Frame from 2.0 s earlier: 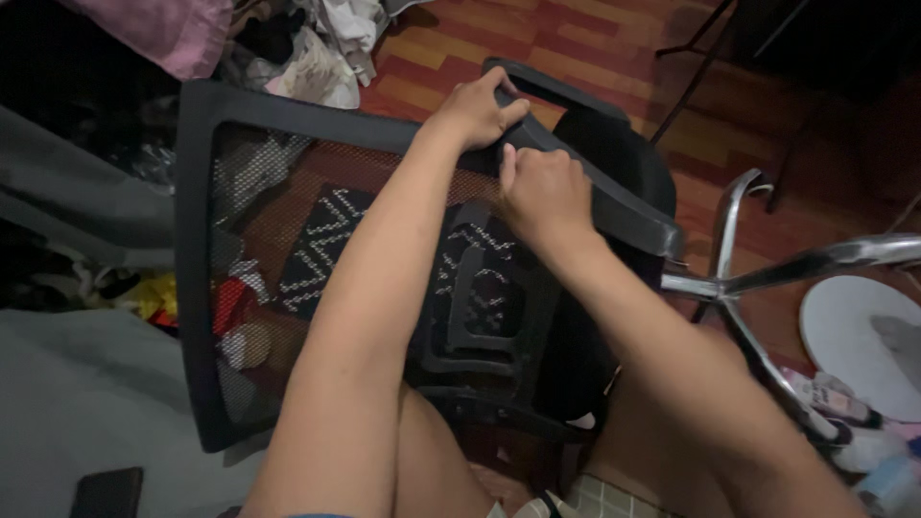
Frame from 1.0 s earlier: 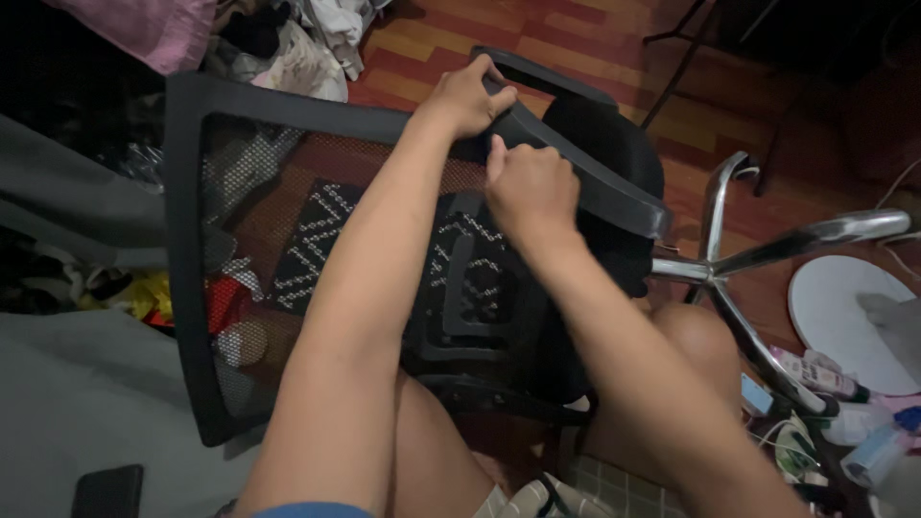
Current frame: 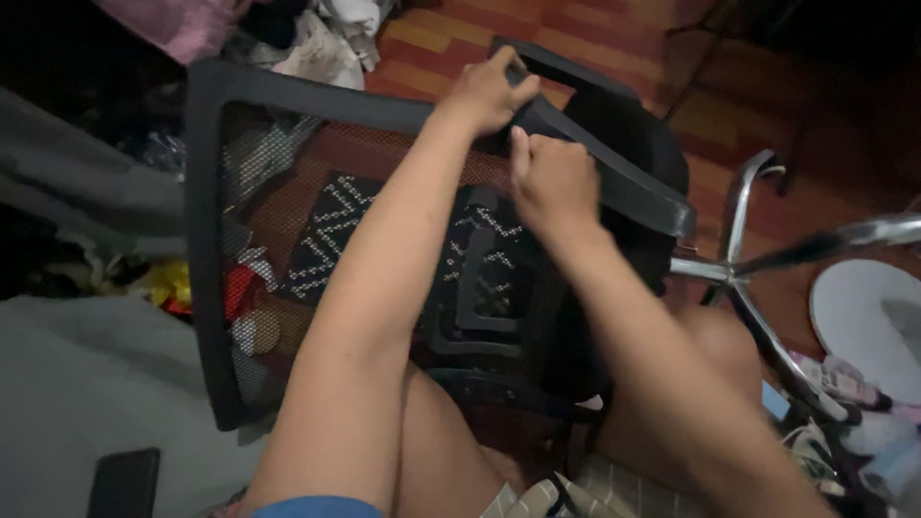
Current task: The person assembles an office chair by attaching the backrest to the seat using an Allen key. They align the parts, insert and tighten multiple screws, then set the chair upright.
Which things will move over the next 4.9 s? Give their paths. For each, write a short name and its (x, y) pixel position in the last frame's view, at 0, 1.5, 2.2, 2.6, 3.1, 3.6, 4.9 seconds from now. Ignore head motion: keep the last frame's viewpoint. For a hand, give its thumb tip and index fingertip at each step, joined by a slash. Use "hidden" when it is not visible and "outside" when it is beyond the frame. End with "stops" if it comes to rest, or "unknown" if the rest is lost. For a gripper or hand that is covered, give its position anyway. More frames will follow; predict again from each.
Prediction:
black mesh office chair: (489, 256) (489, 252) (507, 245) (510, 253) (505, 259) (513, 255) (513, 250)
left hand: (536, 82)/(516, 64) (514, 115)/(514, 65) (538, 140)/(516, 165) (539, 149)/(528, 163) (540, 157)/(525, 157) (540, 154)/(527, 158) (543, 149)/(542, 177)
right hand: (517, 132)/(524, 162) (538, 167)/(511, 126) (529, 139)/(523, 121) (527, 150)/(527, 138) (528, 96)/(549, 129) (541, 136)/(529, 143) (548, 145)/(535, 144)

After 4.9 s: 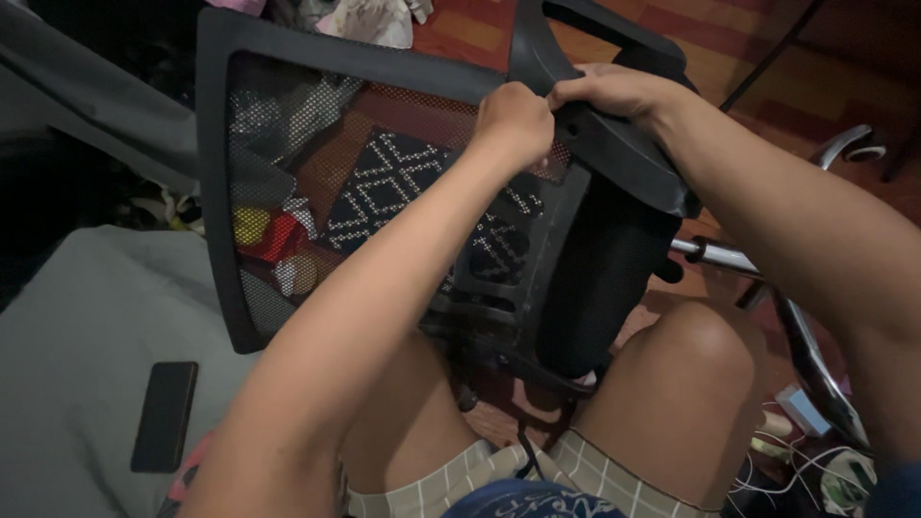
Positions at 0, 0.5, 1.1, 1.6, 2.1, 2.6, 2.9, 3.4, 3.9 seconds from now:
black mesh office chair: (511, 213) (508, 211) (505, 212) (502, 210) (493, 216) (493, 211) (486, 216) (492, 214) (482, 220)
silver Allen key: hidden hidden hidden hidden hidden hidden (481, 52) (464, 116) (449, 170)
left hand: (542, 107)/(541, 138) (541, 107)/(526, 127) (528, 85)/(513, 115) (536, 85)/(521, 113) (480, 53)/(469, 64) (487, 48)/(474, 58) (471, 71)/(468, 66) (396, 203)/(405, 217) (432, 176)/(449, 197)
right hand: (550, 103)/(542, 102) (546, 107)/(535, 100) (549, 104)/(541, 98) (541, 84)/(539, 98) (543, 99)/(557, 98) (546, 92)/(553, 92) (534, 97)/(558, 86) (539, 117)/(588, 61) (556, 138)/(574, 56)

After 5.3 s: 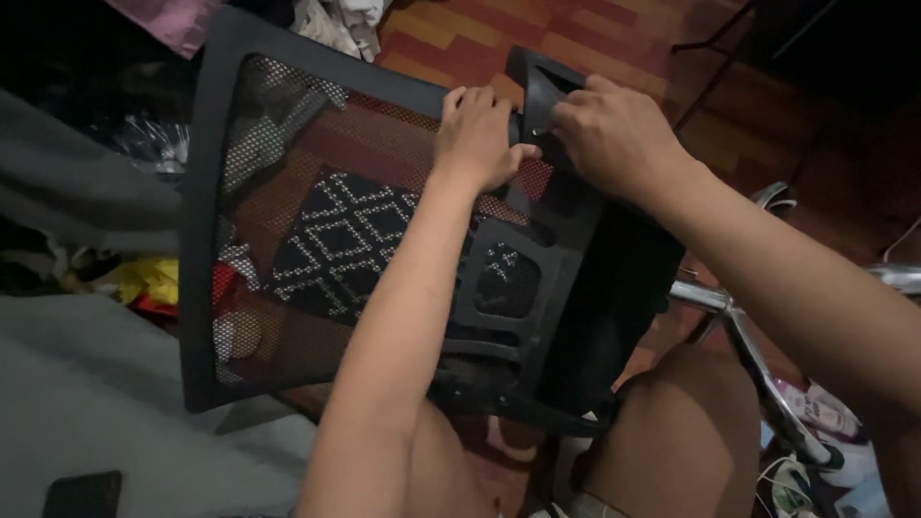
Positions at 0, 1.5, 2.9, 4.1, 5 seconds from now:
silver Allen key: (544, 132) (552, 138) (547, 140) (539, 166) hidden
left hand: (540, 153)/(505, 110) (539, 155)/(513, 109) (537, 156)/(514, 103) (545, 149)/(497, 95) (520, 164)/(506, 157)
right hand: (563, 130)/(564, 126) (554, 140)/(558, 141) (553, 145)/(556, 147) (528, 98)/(542, 89) (530, 115)/(568, 153)

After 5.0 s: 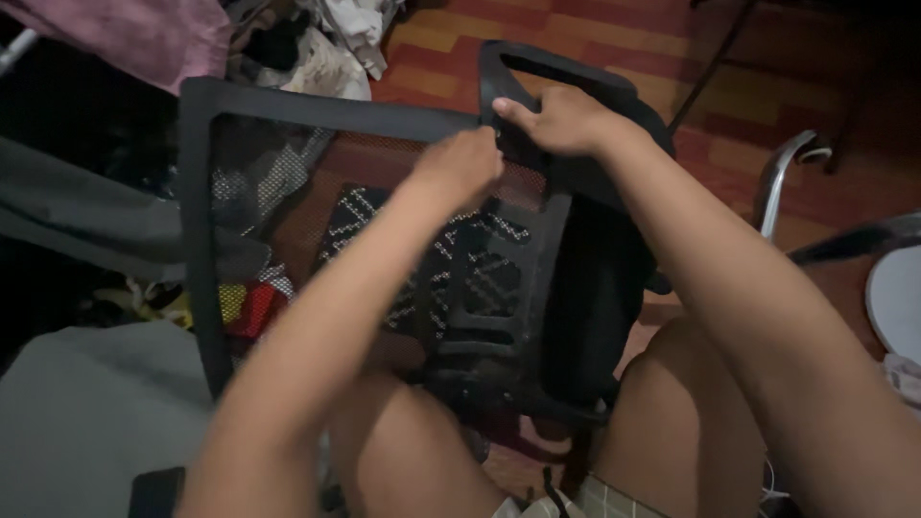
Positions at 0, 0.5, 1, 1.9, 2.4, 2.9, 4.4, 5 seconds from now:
silver Allen key: hidden hidden (489, 125) (455, 102) (503, 90) hidden (512, 121) (510, 88)
left hand: (493, 157)/(483, 151) (478, 136)/(475, 130) (472, 138)/(466, 137) (489, 106)/(480, 125) (499, 110)/(490, 114) (500, 117)/(489, 116) (502, 159)/(498, 74) (508, 157)/(503, 72)
right hand: (499, 107)/(549, 137) (497, 101)/(551, 139) (499, 101)/(546, 130) (499, 100)/(541, 120) (511, 83)/(531, 100) (520, 98)/(512, 86) (537, 114)/(534, 106) (537, 96)/(539, 94)

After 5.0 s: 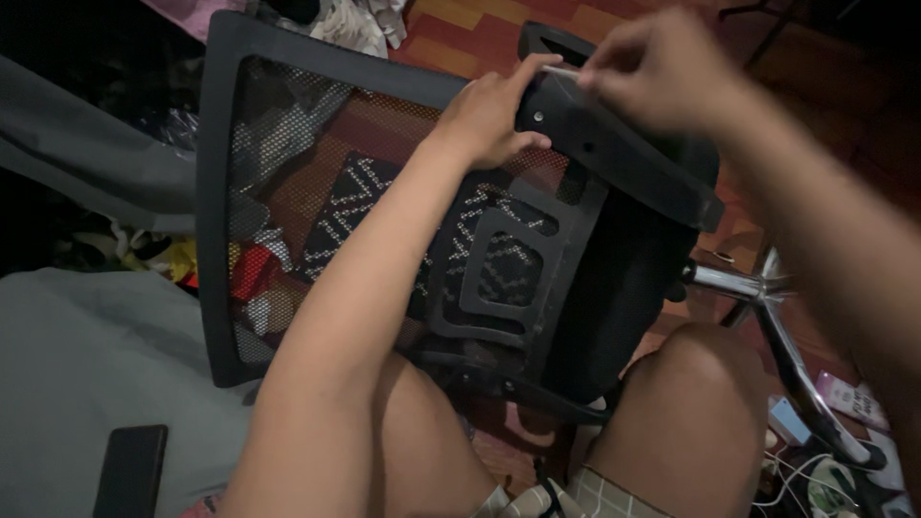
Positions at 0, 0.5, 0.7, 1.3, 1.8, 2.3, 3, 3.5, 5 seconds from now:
black mesh office chair: (498, 237) (494, 236) (490, 234) (485, 237) (488, 236) (488, 236) (494, 236) (497, 244) (479, 239)
silver Allen key: (563, 72) (545, 132) (544, 130) (547, 126) (544, 124) (538, 122) (538, 121) (532, 121) (550, 123)
left hand: (548, 145)/(557, 54) (532, 142)/(544, 54) (530, 142)/(543, 53) (531, 145)/(544, 56) (531, 142)/(544, 52) (532, 140)/(543, 54) (534, 125)/(529, 137) (526, 141)/(538, 146) (554, 135)/(551, 140)
right hand: (591, 84)/(592, 82) (547, 149)/(557, 152) (547, 148)/(555, 149) (558, 139)/(566, 135) (560, 137)/(567, 138) (556, 143)/(562, 146) (541, 163)/(541, 148) (561, 127)/(548, 101) (547, 110)/(562, 104)

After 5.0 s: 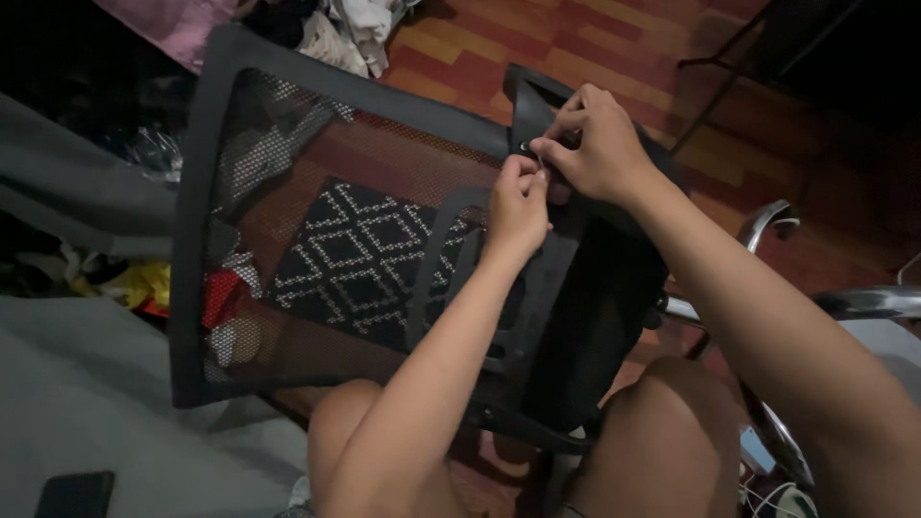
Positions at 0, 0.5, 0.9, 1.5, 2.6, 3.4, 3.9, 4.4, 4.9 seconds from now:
silver Allen key: (540, 160) (543, 150) (538, 152) hidden hidden (525, 105) (524, 117) (535, 126) (535, 127)
left hand: (543, 171)/(540, 176) (546, 150)/(550, 159) (542, 154)/(542, 162) (532, 178)/(524, 167) (491, 170)/(486, 163) (497, 198)/(482, 114) (523, 146)/(474, 95) stops
right hand: (538, 148)/(552, 144) (532, 126)/(555, 133) (529, 130)/(554, 131) (532, 149)/(527, 126) (529, 155)/(512, 136) (522, 111)/(541, 139) (535, 113)/(532, 94) (556, 108)/(527, 93) (549, 119)/(536, 93)

